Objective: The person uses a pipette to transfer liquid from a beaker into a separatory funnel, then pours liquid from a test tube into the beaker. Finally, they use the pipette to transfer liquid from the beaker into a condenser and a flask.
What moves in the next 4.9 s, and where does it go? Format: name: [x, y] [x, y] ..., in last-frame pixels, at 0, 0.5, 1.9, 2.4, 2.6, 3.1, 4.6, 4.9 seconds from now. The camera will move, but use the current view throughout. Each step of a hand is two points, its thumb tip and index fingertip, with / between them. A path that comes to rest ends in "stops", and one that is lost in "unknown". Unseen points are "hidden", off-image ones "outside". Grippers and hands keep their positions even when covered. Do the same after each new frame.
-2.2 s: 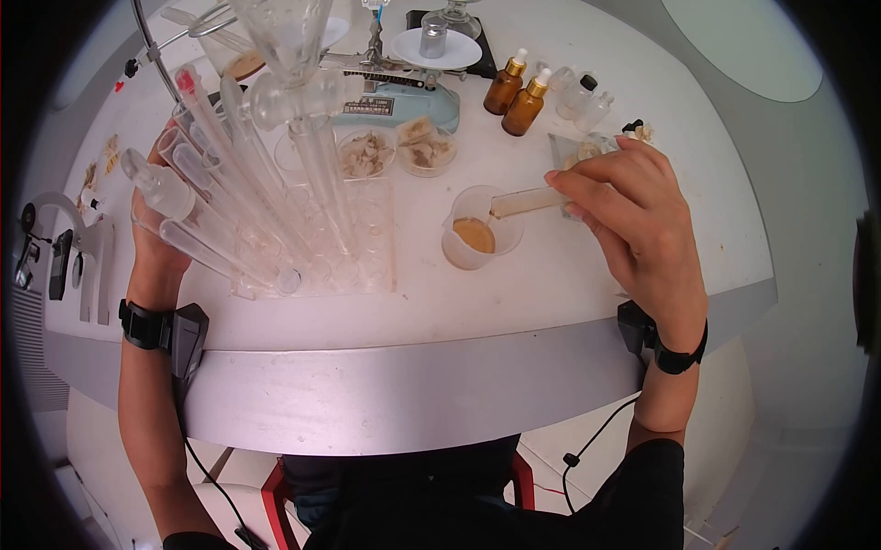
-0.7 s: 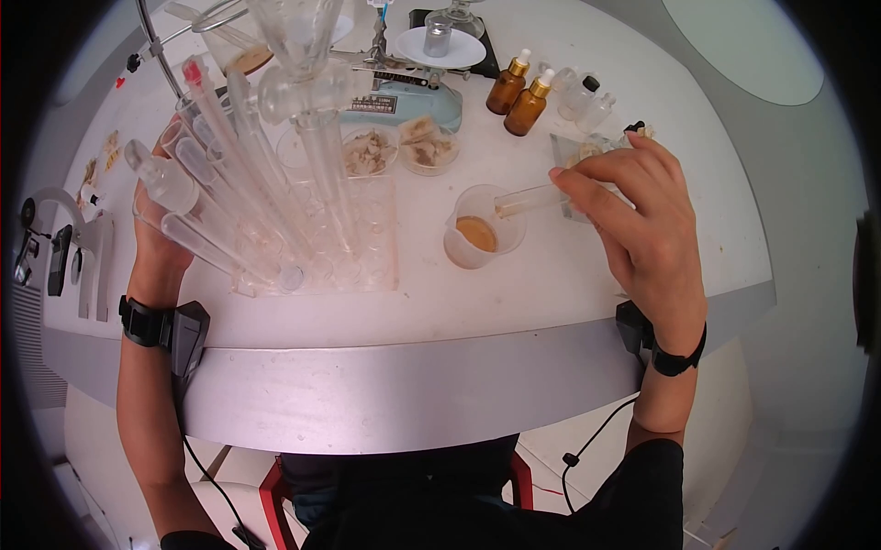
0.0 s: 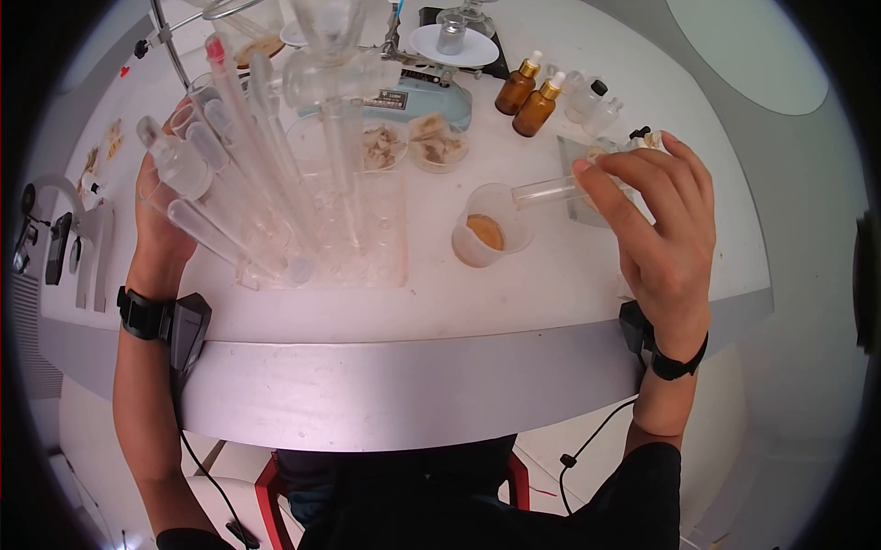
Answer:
clear glass test tube: [573, 187] [568, 189] [677, 117] [588, 128] [482, 158] [455, 158] [436, 164] [430, 168]
left hand: [177, 130]/[196, 101] [173, 124]/[195, 103] [169, 104]/[167, 156] stops
right hand: [610, 200]/[591, 169] [604, 203]/[585, 173] [695, 154]/[690, 109] [607, 233]/[628, 156] [458, 242]/[477, 190] [439, 210]/[462, 167] [439, 207]/[457, 160] [433, 209]/[451, 162]

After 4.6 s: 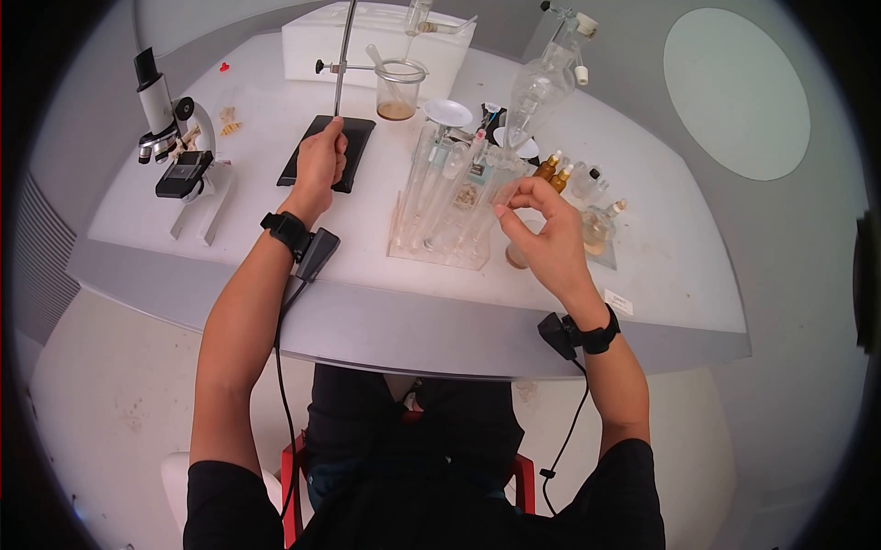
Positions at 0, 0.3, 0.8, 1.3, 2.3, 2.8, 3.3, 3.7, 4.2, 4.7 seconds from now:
small translucent plastic beaker: [516, 254] [516, 254] [516, 254] [516, 254] [516, 254] [529, 235] [550, 118] [490, 78] [450, 99] [446, 99]
right hand: [504, 210]/[511, 196] [502, 211]/[509, 197] [501, 218]/[508, 203] [521, 205]/[526, 191] [524, 263]/[545, 219] [516, 248]/[533, 219] [534, 118]/[549, 98] [483, 77]/[503, 62] [439, 96]/[455, 79] [480, 97]/[494, 72]

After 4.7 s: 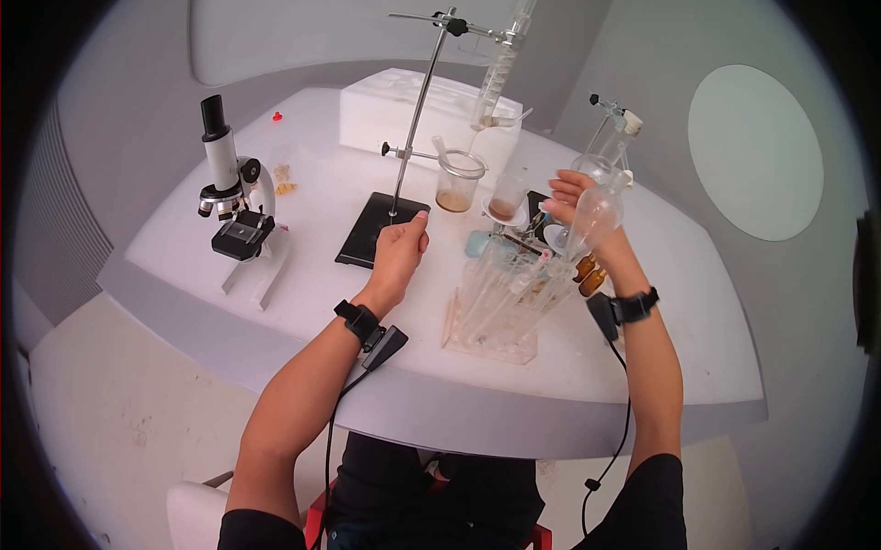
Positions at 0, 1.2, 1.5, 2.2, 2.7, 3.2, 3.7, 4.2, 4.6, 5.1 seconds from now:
clear plastic pipette: [447, 168] [449, 161] [473, 132] [513, 169] stops
left hand: [424, 213]/[420, 252] [459, 136]/[444, 141] [479, 101]/[469, 104] [532, 145]/[519, 141] [531, 148]/[520, 150] [527, 150]/[518, 150] [531, 149]/[521, 147] stops
right hand: [546, 208]/[556, 179] [627, 273]/[613, 273] [629, 272]/[611, 272] [634, 278]/[599, 277] stops

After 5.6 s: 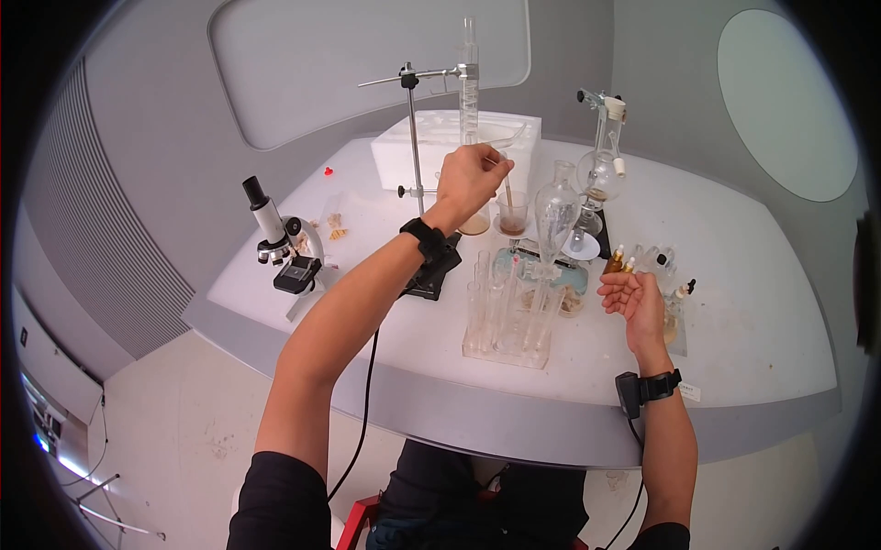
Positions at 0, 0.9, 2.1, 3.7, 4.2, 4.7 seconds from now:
clear plastic pipette: [507, 184] [473, 181] outside outside stops
left hand: [508, 165]/[499, 167] [443, 160]/[444, 169] outside outside stops

